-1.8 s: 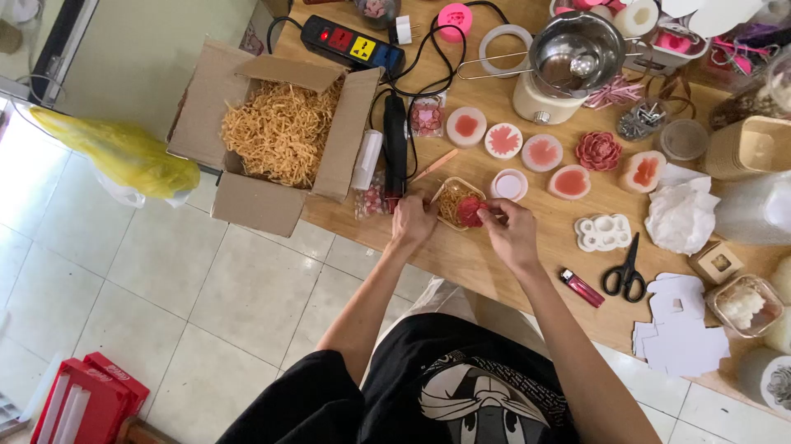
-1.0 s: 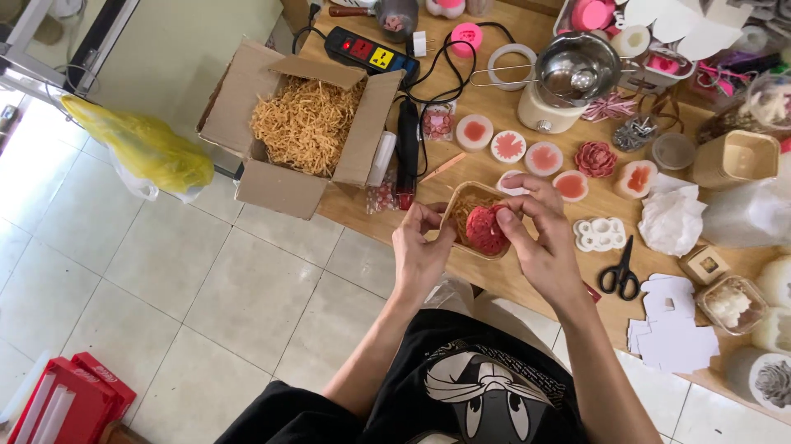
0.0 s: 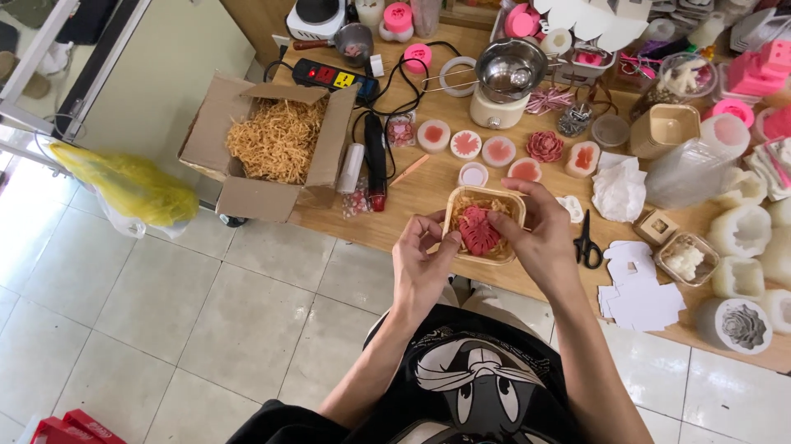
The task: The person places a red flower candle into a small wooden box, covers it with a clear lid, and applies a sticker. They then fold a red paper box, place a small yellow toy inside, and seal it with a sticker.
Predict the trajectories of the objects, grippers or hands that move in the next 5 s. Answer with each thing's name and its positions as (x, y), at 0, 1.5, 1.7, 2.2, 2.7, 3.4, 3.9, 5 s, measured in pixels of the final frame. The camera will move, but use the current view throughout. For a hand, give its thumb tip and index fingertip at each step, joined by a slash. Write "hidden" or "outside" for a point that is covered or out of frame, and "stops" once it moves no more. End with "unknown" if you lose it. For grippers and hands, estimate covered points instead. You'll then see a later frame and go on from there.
small square kraft box with shredded paper: (484, 226) (442, 208) stops
red flower candle: (478, 231) (440, 215) stops
clear plastic cup of stickers: (608, 132) (608, 132) (608, 132) (608, 132) (584, 143) (527, 168) (475, 223) (448, 218)
round clear plastic lid: (611, 130) (611, 130) (611, 130) (611, 130) (587, 140) (532, 165) (481, 222) (523, 189)
left hand: (455, 234)/(441, 240) (441, 211)/(432, 208) (448, 206)/(438, 205) (433, 195)/(432, 198) (434, 173)/(430, 175) (472, 173)/(491, 168) (449, 210)/(471, 202) (413, 193)/(463, 200)
right hand: (491, 215)/(502, 182) (691, 258)/(689, 249) (696, 248)/(695, 240) (653, 169)/(651, 162) (577, 128)/(595, 121) (522, 178)/(534, 130) (477, 256)/(482, 182) (526, 207)/(525, 167)

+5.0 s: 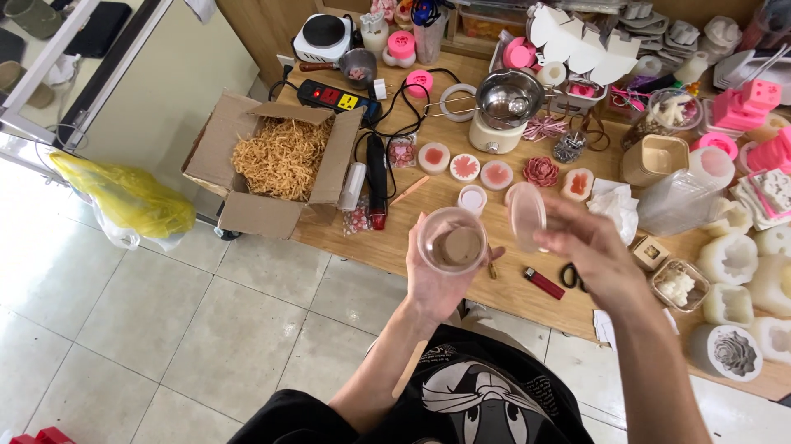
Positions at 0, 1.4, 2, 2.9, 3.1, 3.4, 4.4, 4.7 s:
clear plastic cup of stickers: (452, 242) (478, 260) (485, 258) (441, 245) (435, 246) (463, 253) (515, 297) (526, 299)
round clear plastic lid: (526, 217) (524, 274) (558, 249) (435, 243) (430, 244) (461, 250) (518, 296) (527, 299)
round brown kraft sticker: hidden (561, 263) (594, 230) (528, 256) (503, 247) stops
left hand: (419, 216)/(469, 225) (450, 229)/(499, 241) (451, 231)/(495, 236) (423, 238)/(446, 224) (417, 237)/(440, 226) (452, 239)/(468, 223) (506, 292)/(522, 266) (520, 296)/(544, 275)
right hand: (531, 235)/(529, 195) (581, 279)/(588, 272) (575, 254)/(596, 239) (524, 254)/(531, 246) (503, 246)/(508, 242) (508, 255)/(520, 214) (495, 321)/(522, 256) (557, 296)/(548, 255)

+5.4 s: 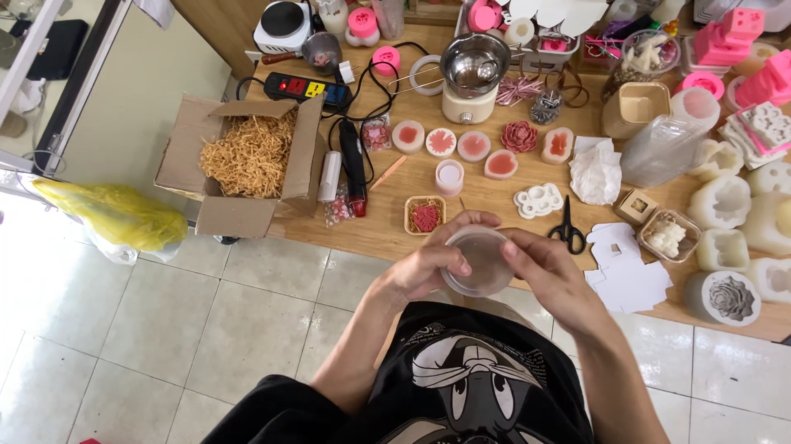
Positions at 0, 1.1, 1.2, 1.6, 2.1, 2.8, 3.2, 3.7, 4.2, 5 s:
clear plastic cup of stickers: (477, 263) (497, 233) (494, 231) (497, 240) (501, 254) (489, 247) (496, 232) (489, 239) (502, 239) (482, 238)
round clear plastic lid: (477, 261) (496, 230) (493, 229) (497, 239) (501, 252) (489, 245) (497, 229) (489, 237) (503, 236) (482, 236)
left hand: (459, 267)/(491, 221) (504, 259)/(496, 195) (499, 256)/(493, 207) (497, 266)/(487, 221) (511, 276)/(510, 223) (480, 218)/(483, 223) (508, 258)/(475, 197) (493, 252)/(485, 223) (487, 224)/(490, 209) (467, 216)/(470, 232)
right hand: (507, 245)/(487, 235) (528, 205)/(498, 224) (527, 205)/(496, 225) (529, 216)/(517, 219) (514, 215)/(494, 237) (509, 206)/(493, 235) (525, 200)/(498, 232) (517, 204)/(491, 234) (536, 217)/(504, 235) (508, 215)/(482, 233)

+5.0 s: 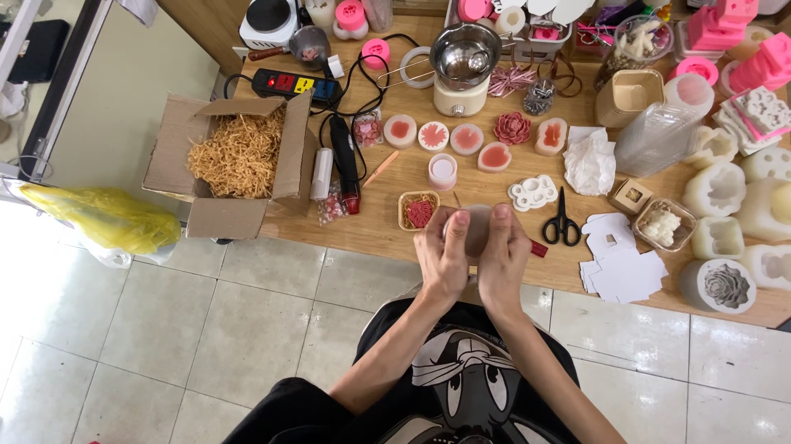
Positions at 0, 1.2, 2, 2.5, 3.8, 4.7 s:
clear plastic cup of stickers: (477, 234) (497, 228) (485, 238) (489, 250) (568, 107) (566, 124)
round clear plastic lid: (477, 232) (496, 225) (484, 237) (488, 247) (569, 101) (567, 122)
left hand: (461, 212)/(465, 228) (496, 230)/(480, 244) (461, 212)/(469, 238) (477, 219)/(466, 248) (455, 192)/(458, 194) (400, 227)/(392, 228)
right hand: (503, 210)/(477, 228) (533, 195)/(502, 231) (515, 220)/(496, 227) (493, 207)/(484, 216) (555, 121)/(579, 75) (478, 222)/(483, 211)

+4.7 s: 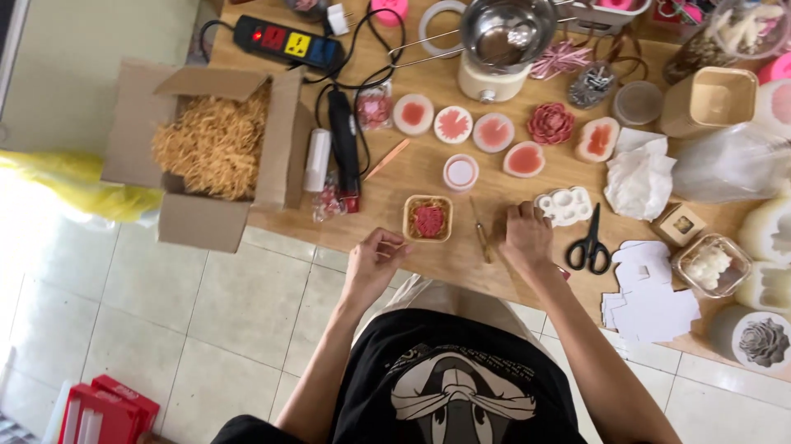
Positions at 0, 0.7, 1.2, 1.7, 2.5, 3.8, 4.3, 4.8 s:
round brown kraft sticker: hidden (430, 224) (435, 225) (443, 226) (458, 226) (439, 228) stops
left hand: (409, 248)/(400, 245) (416, 225)/(413, 220) (420, 220)/(418, 220) (409, 223)/(416, 214) (420, 223)/(425, 219) stops
right hand: (502, 230)/(509, 216) (434, 220)/(432, 221) (440, 220)/(444, 227) (446, 221)/(450, 225) (462, 222)/(462, 226) (439, 226)/(444, 234) stops

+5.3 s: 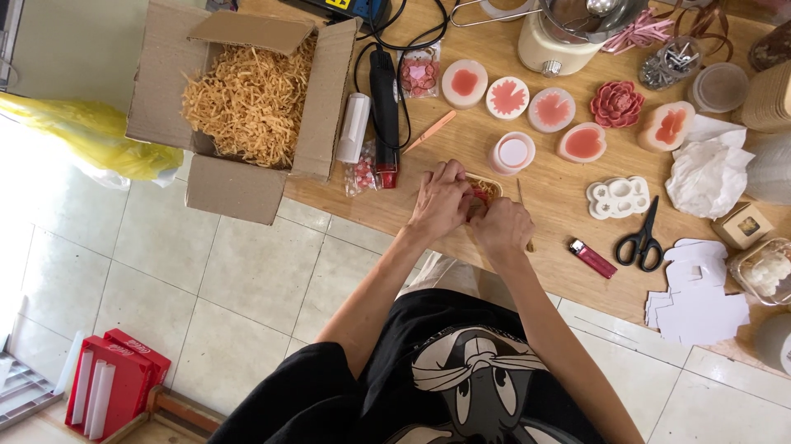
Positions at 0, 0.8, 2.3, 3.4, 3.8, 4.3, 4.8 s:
small square kraft box with shredded paper: (481, 194) (481, 194) (489, 195) (542, 201) stops
round brown kraft sticker: (476, 207) (471, 209) (495, 199) (495, 199) (495, 199) (495, 199) hidden
left hand: (467, 202)/(467, 198) (461, 205)/(465, 200) (470, 206)/(461, 196) (488, 224)/(482, 204) (490, 204)/(483, 200) (579, 156)/(569, 144) (709, 127)/(708, 113)
right hand: (480, 212)/(491, 220) (483, 205)/(485, 205) (518, 215)/(514, 207) (748, 213)/(751, 200) outside outside outside

